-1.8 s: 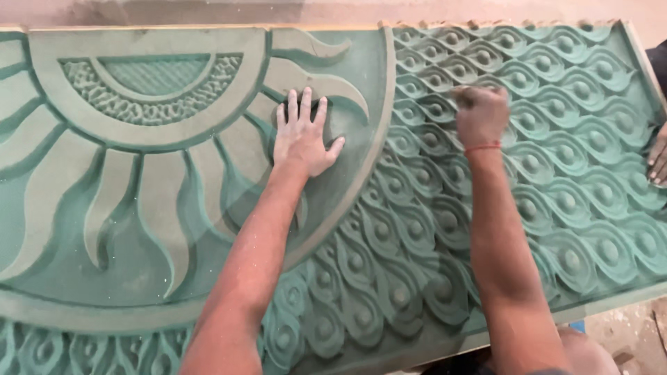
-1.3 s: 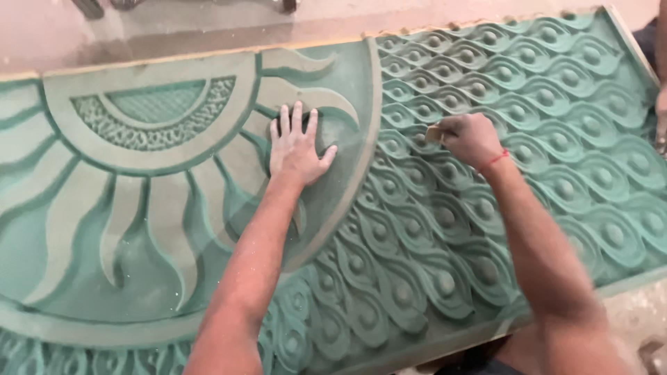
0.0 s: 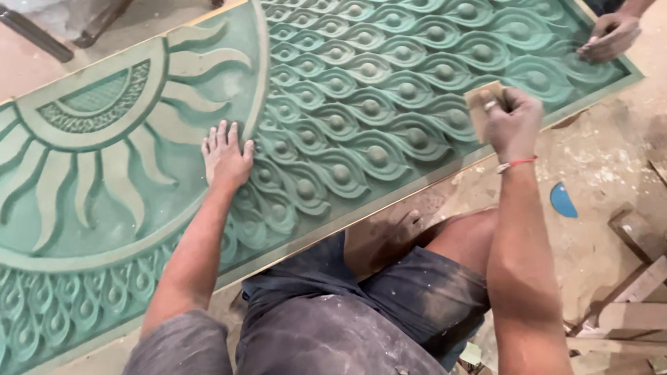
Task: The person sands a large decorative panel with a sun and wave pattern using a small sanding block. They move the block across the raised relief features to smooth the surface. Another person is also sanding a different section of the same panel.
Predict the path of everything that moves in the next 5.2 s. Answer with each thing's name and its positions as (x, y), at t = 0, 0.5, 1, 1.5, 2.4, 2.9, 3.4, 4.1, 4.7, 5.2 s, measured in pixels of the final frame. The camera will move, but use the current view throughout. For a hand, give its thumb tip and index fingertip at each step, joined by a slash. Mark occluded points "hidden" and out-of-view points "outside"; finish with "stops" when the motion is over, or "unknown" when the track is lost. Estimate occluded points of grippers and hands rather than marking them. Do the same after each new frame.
small tan sandpaper piece: (483, 108) (480, 102) (427, 89) (411, 81) (375, 86) (381, 81) (367, 90) (361, 88) (372, 84) (365, 89)
left hand: (252, 140)/(232, 120) (262, 154)/(241, 133) (292, 88)/(258, 69) (293, 92)/(262, 73) (296, 84)/(266, 66) stops
right hand: (485, 94)/(487, 101) (480, 87)/(481, 94) (429, 82)/(431, 77) (403, 88)/(417, 77) (384, 83)/(384, 79) (380, 87)/(383, 81) (371, 86)/(379, 83) (367, 86)/(372, 82) (375, 87)/(377, 85) (371, 89)/(372, 89)

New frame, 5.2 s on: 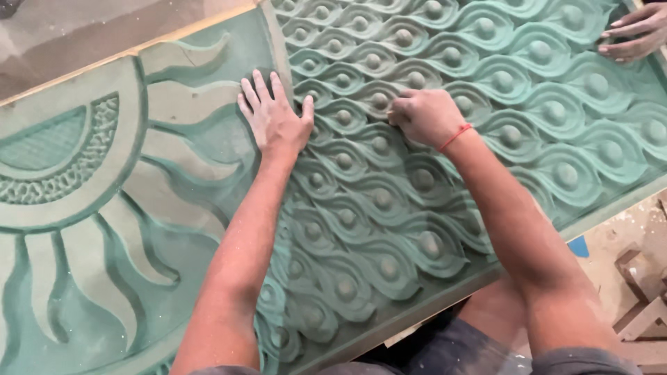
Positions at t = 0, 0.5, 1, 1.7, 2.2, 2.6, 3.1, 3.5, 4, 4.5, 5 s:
small tan sandpaper piece: (393, 117) (456, 96) (421, 105) (451, 115) (462, 115) (468, 121) (458, 117) (457, 138) (437, 146) (397, 127) (403, 120)
right hand: (401, 119)/(401, 118) (453, 102)/(458, 96) (415, 108)/(417, 107) (445, 119)/(446, 114) (449, 111)/(464, 111) (456, 123)/(470, 113) (464, 120)/(457, 119) (468, 141)/(451, 137) (440, 145)/(429, 139) (409, 132)/(406, 131) (415, 128)/(407, 126)

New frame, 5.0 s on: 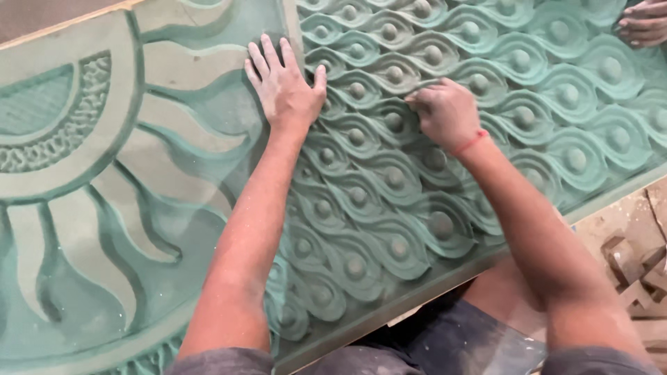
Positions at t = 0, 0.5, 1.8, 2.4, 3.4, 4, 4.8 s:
small tan sandpaper piece: (411, 100) (428, 111) (452, 121) (424, 120) (466, 116) (458, 111) (421, 113)
left hand: (323, 69)/(281, 39) (322, 70)/(279, 40) (319, 69)/(278, 40) (317, 70)/(276, 41) (317, 69)/(276, 41) (314, 68)/(273, 38) (313, 93)/(274, 60)
right hand: (423, 109)/(415, 107) (431, 111)/(426, 105) (458, 122)/(450, 122) (437, 124)/(432, 123) (471, 120)/(458, 120) (468, 115)/(457, 114) (428, 114)/(423, 111)

